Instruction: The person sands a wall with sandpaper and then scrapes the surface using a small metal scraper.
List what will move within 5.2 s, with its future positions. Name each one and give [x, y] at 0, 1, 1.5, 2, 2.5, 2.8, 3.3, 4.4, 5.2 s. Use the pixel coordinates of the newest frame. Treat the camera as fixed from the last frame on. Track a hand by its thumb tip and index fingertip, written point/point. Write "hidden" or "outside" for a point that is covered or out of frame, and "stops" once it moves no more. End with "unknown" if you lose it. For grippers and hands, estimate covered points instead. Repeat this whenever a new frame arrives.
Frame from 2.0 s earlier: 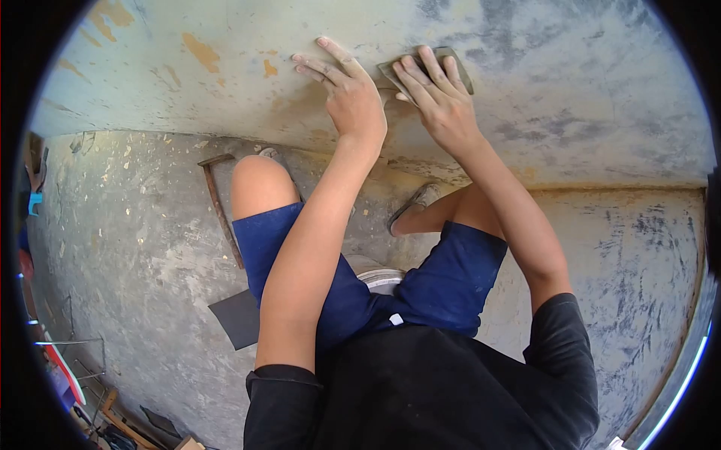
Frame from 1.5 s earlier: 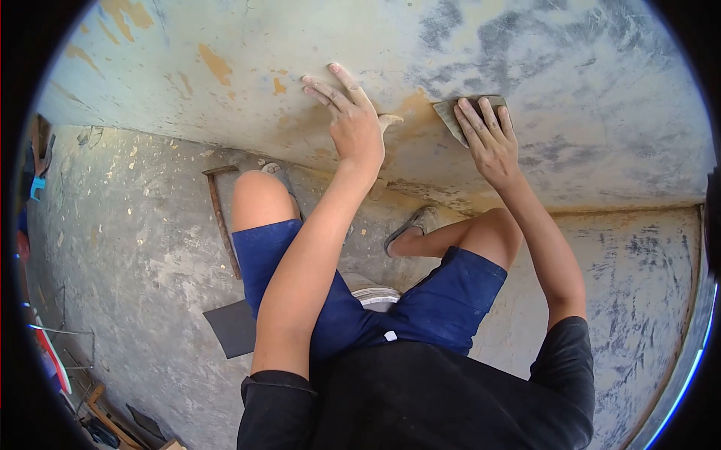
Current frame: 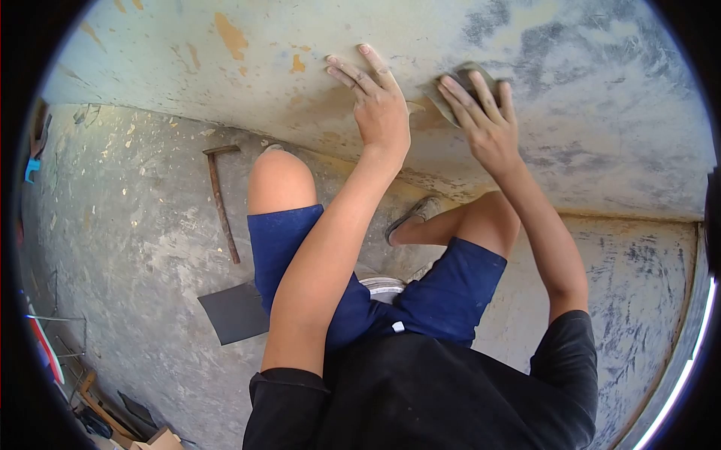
folded dark gray sandpaper: [464, 92] [467, 89] [439, 80] [468, 95] [483, 101] [481, 97] [486, 99] [449, 81] [430, 85]
left hand: [374, 87]/[358, 45] [381, 85]/[356, 47] [374, 87]/[359, 45] [376, 88]/[359, 46] [376, 87]/[360, 46] [389, 89]/[358, 47] [379, 90]/[360, 46] [401, 91]/[358, 47] [381, 85]/[360, 45]
right hand: [463, 112]/[446, 84] [461, 105]/[443, 78] [441, 96]/[423, 68] [467, 114]/[450, 86] [477, 117]/[456, 90] [480, 117]/[460, 89] [484, 118]/[468, 92] [453, 105]/[431, 77] [427, 112]/[411, 82]

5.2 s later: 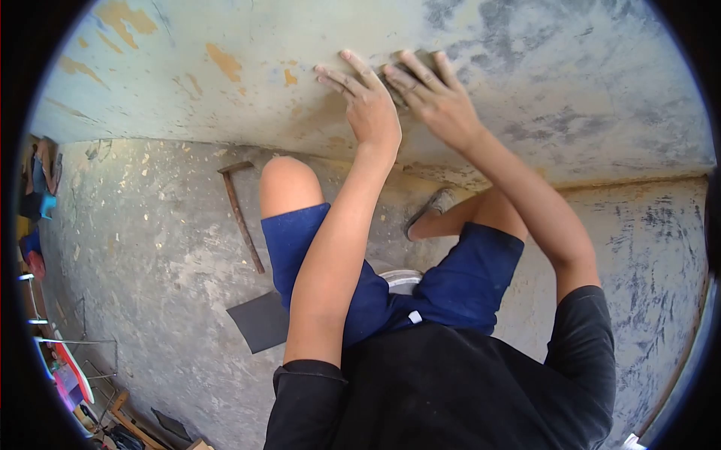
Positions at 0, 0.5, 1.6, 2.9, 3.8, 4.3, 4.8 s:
folded dark gray sandpaper: [412, 77] [431, 141] [427, 118] [406, 113] [412, 112] [414, 114] [423, 106]
left hand: [368, 85]/[340, 52] [401, 122]/[379, 118] [431, 127]/[423, 119] [406, 105]/[395, 103] [413, 97]/[398, 107] [412, 99]/[395, 109] [420, 90]/[406, 96]
right hand: [415, 102]/[394, 77] [439, 129]/[428, 133] [415, 151]/[426, 118] [419, 117]/[420, 116] [422, 113]/[422, 115] [430, 106]/[431, 109] [434, 103]/[436, 106]

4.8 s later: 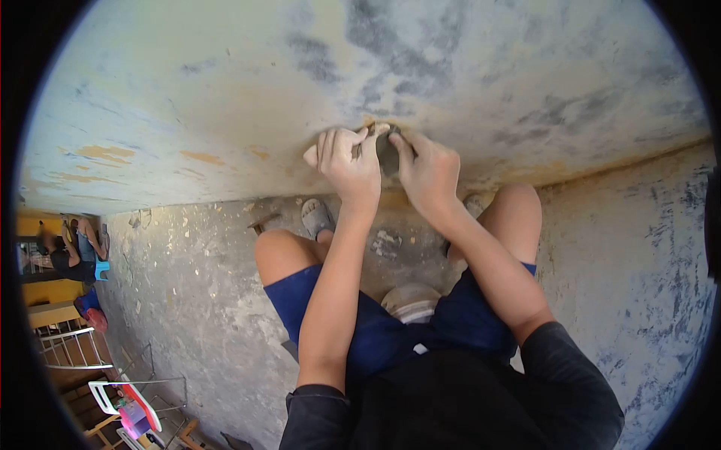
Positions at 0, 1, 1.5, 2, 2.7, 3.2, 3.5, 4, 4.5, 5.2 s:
folded dark gray sandpaper: [384, 148] [384, 162] [377, 148] [377, 160] [372, 148] [375, 160] [376, 161] [379, 159] [378, 151] [377, 151]
left hand: [378, 131]/[364, 144] [378, 139]/[365, 155] [374, 127]/[357, 147] [370, 134]/[358, 152] [367, 129]/[352, 145] [371, 136]/[356, 154] [370, 136]/[358, 153] [373, 137]/[360, 154] [373, 131]/[358, 149] [373, 138]/[357, 157]

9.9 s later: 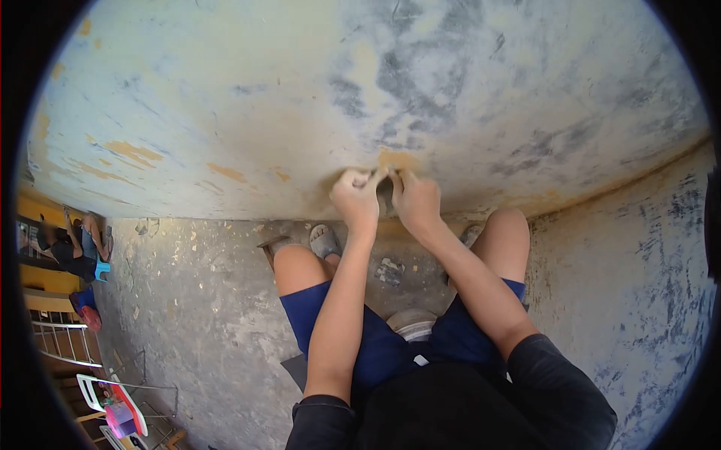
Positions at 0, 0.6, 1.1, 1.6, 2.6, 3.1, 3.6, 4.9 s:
folded dark gray sandpaper: [384, 188] [392, 186] [398, 177] [397, 192] [390, 184] [399, 205] [399, 195] [398, 173]
left hand: [381, 169]/[367, 188] [392, 163]/[377, 181] [396, 159]/[379, 178] [396, 171]/[381, 188] [376, 184]/[370, 186] [379, 199]/[383, 192] [394, 192]/[384, 192] [389, 164]/[381, 176]
right hand: [393, 174]/[401, 184] [401, 173]/[409, 182] [405, 161]/[412, 172] [403, 177]/[412, 184] [415, 192]/[406, 185] [412, 216]/[405, 208] [417, 189]/[418, 181] [393, 151]/[423, 161]

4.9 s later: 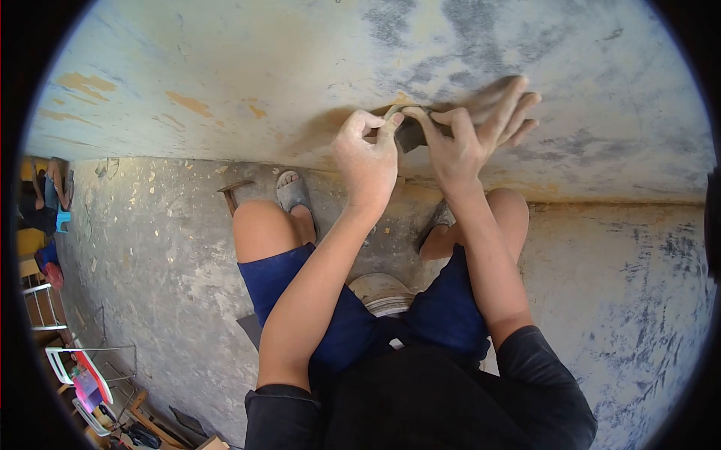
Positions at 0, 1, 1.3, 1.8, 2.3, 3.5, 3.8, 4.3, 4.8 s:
folded dark gray sandpaper: [409, 129] [393, 118] [422, 131] [424, 133] [426, 130] [404, 124] [425, 130] [414, 125] [397, 119]
left hand: [399, 116]/[385, 128] [377, 106]/[368, 117] [408, 114]/[391, 123] [408, 116]/[393, 123] [410, 114]/[395, 125] [382, 107]/[380, 120] [408, 112]/[398, 125] [390, 108]/[388, 120] [384, 100]/[371, 114]
right hand: [410, 101]/[444, 121] [398, 96]/[428, 118] [430, 110]/[455, 137] [429, 112]/[454, 135] [432, 111]/[459, 137] [411, 99]/[439, 124] [430, 111]/[457, 135] [419, 107]/[448, 130] [401, 103]/[432, 127]

